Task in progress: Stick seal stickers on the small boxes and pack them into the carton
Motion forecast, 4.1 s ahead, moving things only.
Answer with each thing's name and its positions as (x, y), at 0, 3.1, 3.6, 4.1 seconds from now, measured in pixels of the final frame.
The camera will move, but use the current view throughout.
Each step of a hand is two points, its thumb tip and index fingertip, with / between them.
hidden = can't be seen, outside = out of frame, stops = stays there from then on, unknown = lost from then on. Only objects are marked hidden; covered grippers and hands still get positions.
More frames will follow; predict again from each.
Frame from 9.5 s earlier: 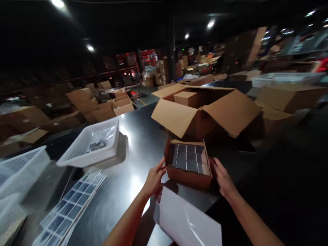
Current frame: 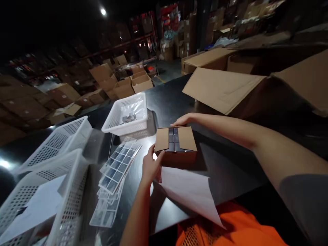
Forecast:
small brown cardboard carton: (176, 145) (172, 125) (175, 136) (175, 130)

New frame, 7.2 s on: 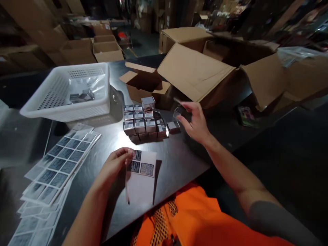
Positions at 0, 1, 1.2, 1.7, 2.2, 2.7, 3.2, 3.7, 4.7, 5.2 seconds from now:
white sticker backing sheet: (140, 176) (129, 194) (126, 192) (114, 218) (121, 192) (124, 193) (126, 194) (128, 194) (128, 187) (140, 191)
small glossy silver box: (173, 126) (131, 153) (132, 150) (146, 171) (144, 147) (137, 149) (145, 153) (145, 152) (124, 144) (125, 142)
square printed seal sticker: hidden (144, 136) (147, 127) (138, 118) (153, 118) (155, 124) (145, 152) (144, 150) (124, 142) (124, 140)
left hand: (136, 153)/(132, 155) (136, 159)/(127, 143) (130, 160)/(126, 142) (143, 182)/(148, 154) (144, 163)/(132, 143) (135, 155)/(128, 143) (139, 157)/(135, 145) (140, 157)/(136, 146) (130, 150)/(117, 144) (130, 148)/(116, 144)
right hand: (178, 119)/(178, 108) (138, 164)/(143, 145) (149, 142)/(152, 129) (151, 172)/(138, 134) (139, 159)/(155, 126) (150, 140)/(155, 127) (145, 147)/(147, 129) (143, 145)/(151, 129) (140, 167)/(146, 143) (134, 168)/(132, 158)

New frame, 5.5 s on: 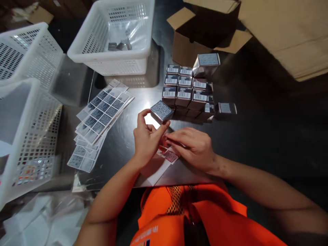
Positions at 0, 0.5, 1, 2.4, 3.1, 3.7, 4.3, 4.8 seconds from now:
white sticker backing sheet: (159, 164) (158, 167) (163, 176) (165, 191) (165, 163) (163, 162) (159, 174) (148, 176)
small glossy silver box: (161, 113) (155, 110) (177, 125) (188, 153) (185, 129) (183, 129) (190, 144) (190, 154)
square printed seal sticker: (161, 111) (154, 107) (175, 125) (187, 152) hidden hidden (193, 146) (195, 158)
square printed seal sticker: hidden (160, 162) (214, 77) (219, 97) (168, 105) (170, 109) hidden hidden
left hand: (169, 122)/(152, 113) (164, 117)/(147, 112) (178, 134)/(168, 114) (191, 167)/(186, 134) (172, 138)/(178, 120) (174, 135)/(176, 124) (184, 150)/(184, 131) (185, 162)/(188, 143)
right hand: (170, 142)/(163, 139) (172, 169)/(170, 170) (189, 142)/(210, 90) (190, 121)/(211, 96) (196, 131)/(199, 126) (194, 127)/(194, 127) (192, 139)/(186, 134) (195, 150)/(192, 149)

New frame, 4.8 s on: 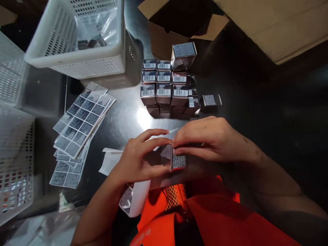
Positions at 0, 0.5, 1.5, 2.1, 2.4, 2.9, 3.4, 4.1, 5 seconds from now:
white sticker backing sheet: (131, 188) (129, 191) (128, 188) (124, 191) (131, 186) (129, 184) (130, 183) (127, 183) (125, 177)
small glossy silver box: (174, 156) (174, 158) (170, 155) (163, 147) (166, 144) (165, 148) (161, 147) (161, 150) (157, 140)
square printed seal sticker: (179, 160) (179, 162) (177, 157) (169, 147) (171, 146) (170, 150) (165, 146) (166, 147) (190, 143)
left hand: (171, 164)/(172, 143) (170, 168)/(173, 147) (169, 161)/(169, 141) (168, 158)/(164, 136) (163, 150)/(163, 130) (165, 153)/(162, 135) (161, 151)/(159, 135) (158, 152)/(160, 136) (158, 149)/(156, 129)
right hand: (176, 152)/(174, 152) (177, 155)/(175, 153) (177, 150)/(177, 151) (171, 142)/(162, 140) (170, 138)/(166, 137) (168, 144)/(165, 143) (171, 145)/(167, 145) (176, 149)/(171, 151) (201, 142)/(203, 143)

